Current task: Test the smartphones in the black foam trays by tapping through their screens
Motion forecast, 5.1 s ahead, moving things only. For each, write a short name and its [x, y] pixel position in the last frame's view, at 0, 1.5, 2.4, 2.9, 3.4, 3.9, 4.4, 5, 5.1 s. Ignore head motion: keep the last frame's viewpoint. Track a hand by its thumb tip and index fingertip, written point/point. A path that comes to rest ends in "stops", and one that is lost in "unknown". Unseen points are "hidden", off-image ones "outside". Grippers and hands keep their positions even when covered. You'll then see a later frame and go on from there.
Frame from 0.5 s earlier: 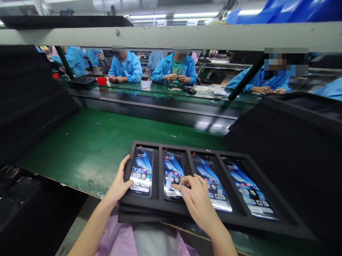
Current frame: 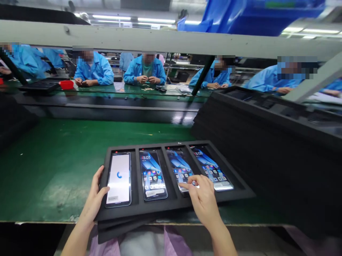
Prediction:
left hand: [107, 183]/[102, 167] [106, 191]/[102, 171] [107, 189]/[107, 176] [107, 188]/[106, 176] [106, 187]/[104, 174] [107, 188]/[102, 172] [112, 198]/[106, 172] [111, 194]/[105, 172] [110, 192]/[104, 171]
right hand: [189, 185]/[176, 184] [160, 189]/[148, 183] [181, 191]/[169, 186] [193, 190]/[180, 184] [228, 186]/[217, 178] [200, 188]/[189, 181] [137, 195]/[128, 195] [134, 196]/[126, 197] [133, 197]/[124, 195]

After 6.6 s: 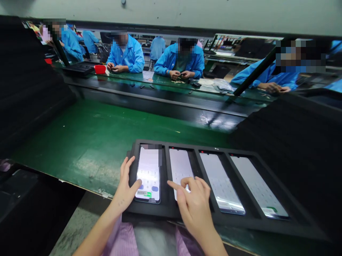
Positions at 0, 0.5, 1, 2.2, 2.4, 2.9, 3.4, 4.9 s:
left hand: [137, 180]/[134, 159] [186, 218]/[183, 192] [191, 215]/[185, 187] [183, 209]/[182, 182] [185, 208]/[183, 183] [188, 211]/[179, 190] [240, 233]/[225, 199] [240, 227]/[221, 192]
right hand: [181, 190]/[168, 183] [216, 198]/[199, 191] [212, 198]/[195, 191] [213, 198]/[195, 189] [212, 199]/[193, 191] [213, 200]/[196, 190] [264, 211]/[238, 198] [259, 205]/[234, 193]

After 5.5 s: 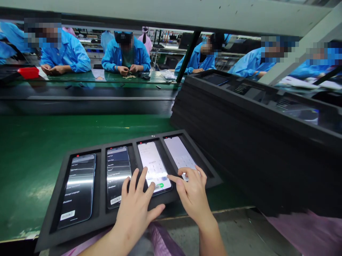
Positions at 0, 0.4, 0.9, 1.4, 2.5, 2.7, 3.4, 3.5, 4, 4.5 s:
black foam tray with four smartphones: [138, 172] [138, 172] [136, 173] [134, 173] [124, 177] stops
left hand: [162, 201]/[153, 184] [162, 200]/[153, 182] [193, 201]/[185, 179] [190, 193]/[184, 172] [179, 212]/[178, 185] [180, 213]/[176, 186] [177, 214]/[175, 182] [177, 213]/[175, 181] [184, 214]/[175, 187] [184, 215]/[177, 187]
right hand: [178, 180]/[166, 175] [198, 175]/[186, 165] [216, 164]/[208, 158] [223, 165]/[200, 158] [203, 192]/[187, 184] [202, 192]/[187, 184] [202, 190]/[186, 180] [206, 190]/[189, 183] stops

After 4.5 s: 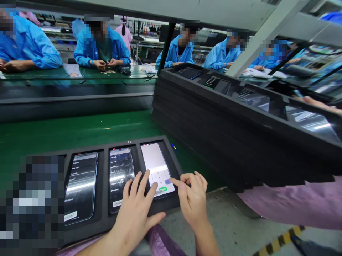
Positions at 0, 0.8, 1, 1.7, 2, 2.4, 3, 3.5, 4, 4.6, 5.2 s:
left hand: [165, 211]/[157, 185] [22, 227]/[30, 212] [6, 232]/[15, 216] [9, 227]/[21, 205] [7, 225]/[15, 205] [7, 224]/[15, 206] outside/[7, 197] [26, 169]/[23, 154] [28, 170]/[29, 153] [26, 172]/[30, 154] [31, 176]/[32, 156]
right hand: [181, 183]/[168, 179] [129, 186]/[122, 182] [113, 192]/[106, 186] [113, 188]/[110, 178] [158, 178]/[152, 175] [160, 180]/[154, 176] [167, 174]/[158, 169] [148, 156]/[144, 155] [109, 162]/[110, 164] [110, 156]/[110, 164] [86, 169]/[87, 161]

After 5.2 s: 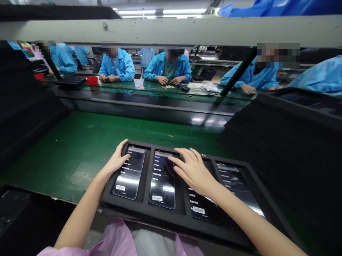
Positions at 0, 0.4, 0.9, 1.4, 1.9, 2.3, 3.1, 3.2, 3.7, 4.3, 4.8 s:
left hand: [130, 154]/[128, 140] [126, 153]/[126, 140] [129, 154]/[127, 139] [128, 149]/[125, 140] [127, 147]/[124, 139] [124, 157]/[119, 147] [121, 174]/[114, 158] [119, 173]/[114, 158] [116, 177]/[113, 161] [121, 166]/[125, 161] [124, 167]/[126, 156]
right hand: [175, 166]/[169, 159] [173, 171]/[167, 164] [175, 166]/[167, 162] [198, 158]/[184, 156] [236, 169]/[219, 168] [262, 189]/[241, 182] [264, 231]/[236, 213] [242, 228]/[218, 210] [186, 210]/[170, 200] [188, 183]/[177, 177] [188, 173]/[180, 166]

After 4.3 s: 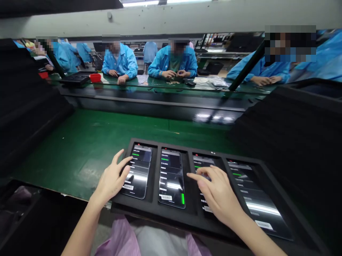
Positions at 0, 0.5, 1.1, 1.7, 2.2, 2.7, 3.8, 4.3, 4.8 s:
left hand: [128, 164]/[132, 159] [131, 165]/[132, 154] [129, 162]/[129, 154] [129, 171]/[123, 153] [129, 173]/[121, 153] [127, 171]/[126, 157] [131, 166]/[132, 156] [128, 164]/[129, 155] [128, 167]/[124, 153]
right hand: [199, 182]/[186, 176] [198, 171]/[188, 164] [244, 180]/[226, 174] [309, 225]/[272, 210] [282, 231]/[251, 215] [192, 208]/[177, 198] [201, 177]/[191, 170] [246, 182]/[225, 177] [290, 206]/[259, 197]

